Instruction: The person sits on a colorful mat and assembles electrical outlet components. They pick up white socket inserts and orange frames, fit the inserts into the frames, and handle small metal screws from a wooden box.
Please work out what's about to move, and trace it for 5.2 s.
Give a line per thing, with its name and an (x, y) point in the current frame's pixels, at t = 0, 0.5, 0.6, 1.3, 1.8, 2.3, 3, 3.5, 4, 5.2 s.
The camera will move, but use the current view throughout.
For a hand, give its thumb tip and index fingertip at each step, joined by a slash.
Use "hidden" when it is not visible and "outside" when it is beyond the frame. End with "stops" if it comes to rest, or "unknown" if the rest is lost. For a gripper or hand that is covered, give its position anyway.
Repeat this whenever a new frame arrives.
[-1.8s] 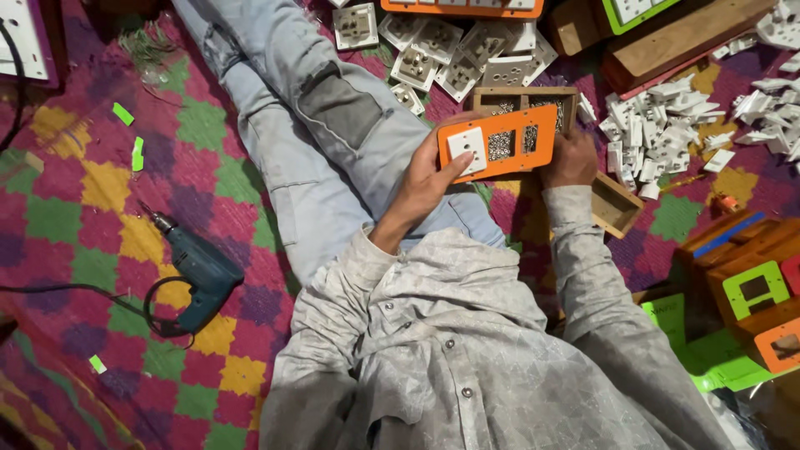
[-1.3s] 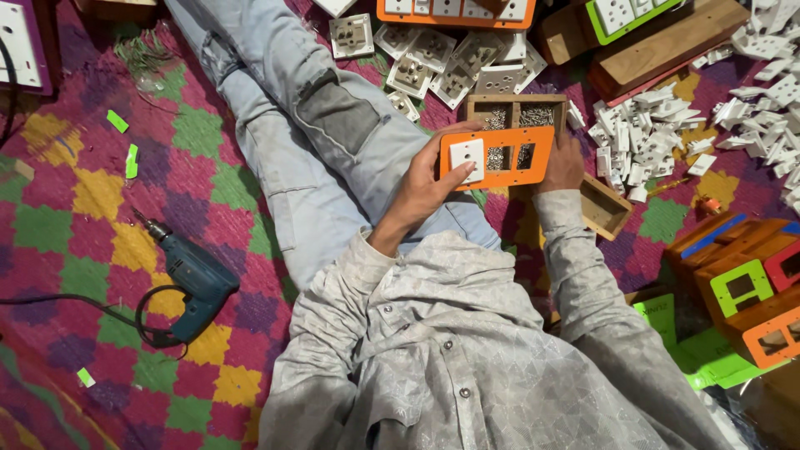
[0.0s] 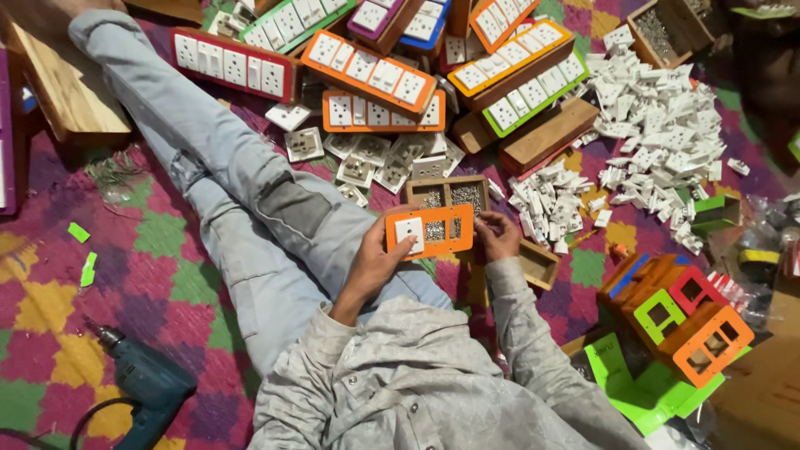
orange three-slot outlet frame: (430, 231) (429, 232) (430, 232) (429, 237) (428, 240) (428, 231) (440, 227) (441, 226) (442, 225) (337, 189)
white socket insert: (409, 235) (408, 235) (409, 235) (413, 240) (415, 241) (405, 231) (417, 226) (420, 225) (417, 223) (349, 211)
left hand: (415, 240)/(413, 213) (412, 241)/(412, 212) (414, 241)/(413, 213) (412, 247)/(417, 213) (419, 247)/(419, 219) (414, 238)/(395, 200) (433, 255)/(409, 204) (433, 255)/(415, 213) (433, 253)/(410, 215) (323, 211)/(347, 186)
right hand: (473, 214)/(478, 206) (478, 213)/(482, 202) (487, 207)/(494, 197) (427, 227)/(431, 228) (416, 233)/(428, 209) (464, 208)/(455, 220) (477, 203)/(468, 217) (479, 203)/(469, 216) (479, 200)/(471, 212) (404, 225)/(401, 219)

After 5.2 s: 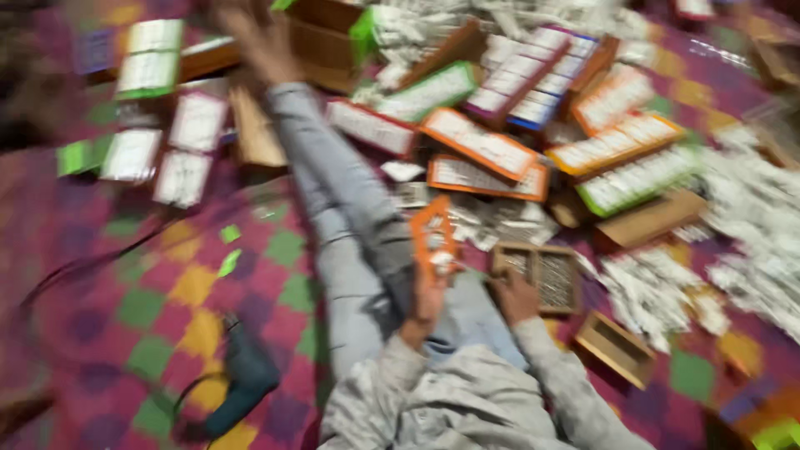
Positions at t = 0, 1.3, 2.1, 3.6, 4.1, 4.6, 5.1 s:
orange three-slot outlet frame: (434, 240) (438, 253) (441, 250) (435, 248) (437, 248) (437, 248) (480, 275)
white socket insert: (441, 261) (451, 280) (452, 276) (448, 275) (449, 275) (449, 274) (482, 307)
left hand: (419, 257)/(443, 239) (411, 268)/(462, 262) (413, 263)/(462, 256) (408, 261)/(448, 248) (408, 260)/(455, 251) (409, 261)/(454, 253) (489, 300)/(480, 278)
right hand: (488, 285)/(486, 279) (516, 288)/(522, 270) (516, 270)/(522, 269) (462, 289)/(470, 277) (460, 290)/(469, 269) (459, 283)/(474, 270) (504, 305)/(495, 293)

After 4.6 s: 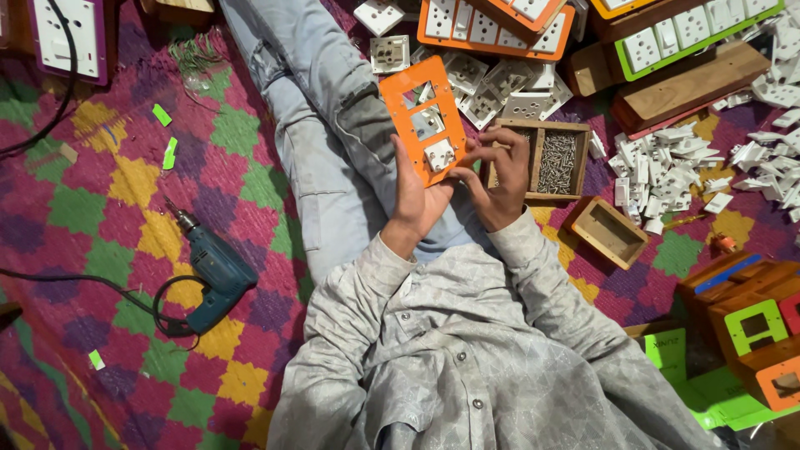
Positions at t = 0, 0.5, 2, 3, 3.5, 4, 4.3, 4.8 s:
orange three-slot outlet frame: (425, 121) (477, 156) (472, 155) (478, 150) (479, 149) (477, 144) (475, 142) (485, 159)
white socket insert: (439, 155) (477, 193) (474, 190) (479, 184) (480, 184) (478, 180) (477, 177) (493, 173)
left hand: (390, 140)/(446, 128) (486, 186)/(476, 160) (484, 183)/(483, 173) (489, 175)/(487, 168) (491, 174)/(490, 168) (488, 167)/(487, 161) (486, 164)/(486, 159) (464, 158)/(484, 168)
right hand: (451, 166)/(471, 150) (503, 191)/(493, 177) (546, 176)/(558, 173) (514, 191)/(518, 181) (501, 191)/(502, 182) (491, 195)/(494, 175) (483, 204)/(492, 169) (530, 177)/(522, 169)

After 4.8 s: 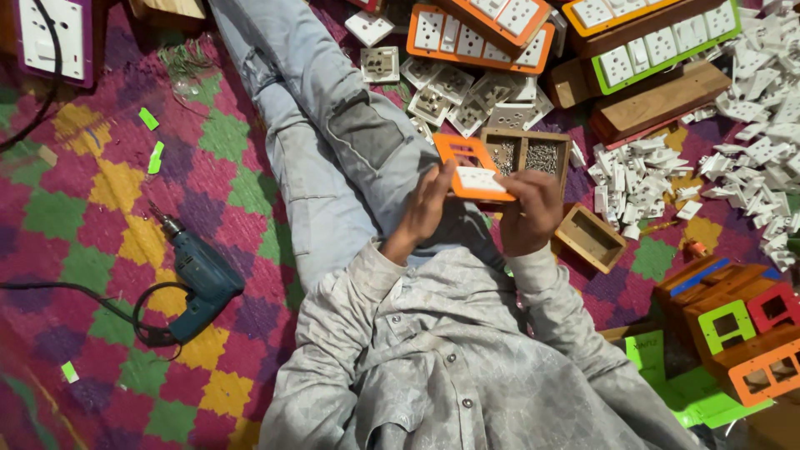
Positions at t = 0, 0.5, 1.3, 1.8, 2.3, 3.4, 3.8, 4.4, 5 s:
orange three-slot outlet frame: (472, 166) (468, 204) (447, 192) (442, 187) (447, 187) stops
white socket insert: (480, 180) (475, 186) (452, 167) (444, 161) (450, 163) stops
left hand: (452, 165)/(471, 175) (467, 194)/(476, 183) (401, 172)/(469, 174) (399, 165)/(460, 159) (406, 167)/(462, 168) (415, 165)/(461, 165) stops
right hand: (515, 184)/(508, 176) (500, 166)/(493, 177) (507, 173)/(510, 167) (495, 184)/(496, 184) (493, 170)/(499, 165) (469, 181)/(475, 168) (469, 185)/(476, 166) stops

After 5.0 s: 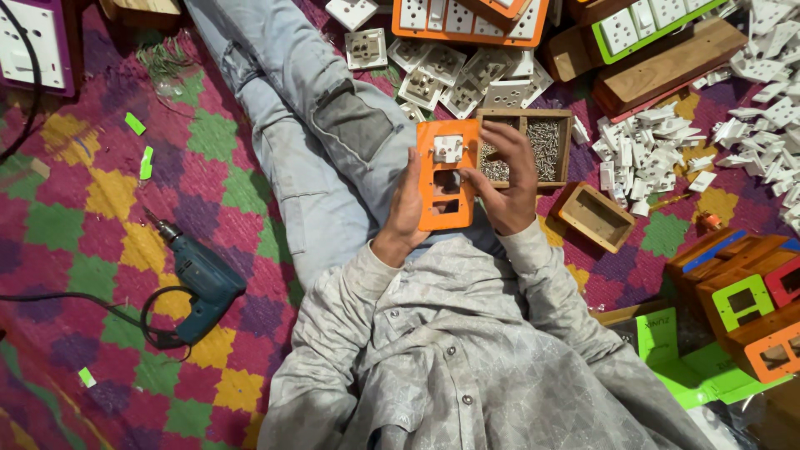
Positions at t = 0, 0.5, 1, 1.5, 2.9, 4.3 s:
orange three-slot outlet frame: (446, 175) (431, 179) (490, 208) (479, 178) (477, 166) (472, 179)
white socket insert: (448, 149) (429, 151) (463, 207) (450, 185) (452, 181) (442, 189)
left hand: (407, 153)/(450, 149) (395, 165)/(437, 136) (465, 198)/(469, 181) (454, 181)/(453, 161) (457, 175)/(455, 146) (468, 186)/(451, 159)
right hand: (462, 173)/(477, 149) (432, 254)/(451, 205) (585, 172)/(571, 174) (643, 161)/(671, 166) (477, 189)/(493, 165) (542, 170)/(549, 159)

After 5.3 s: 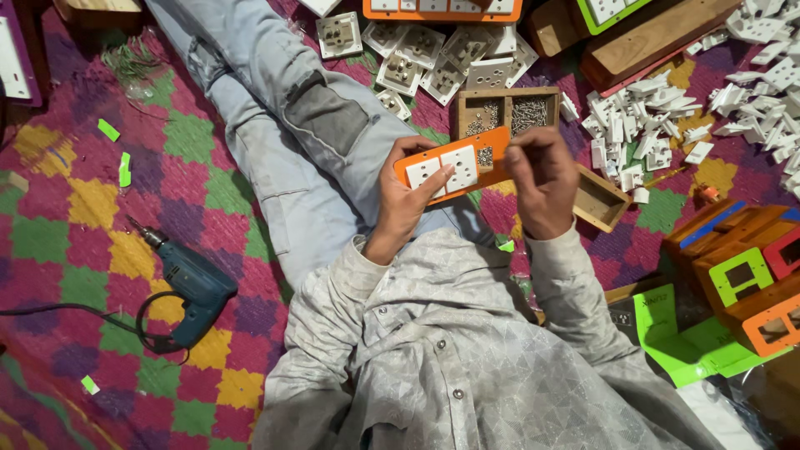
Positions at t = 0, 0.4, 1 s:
right hand: (511, 150)/(516, 144) (471, 161)/(480, 153) (469, 162)/(478, 157)

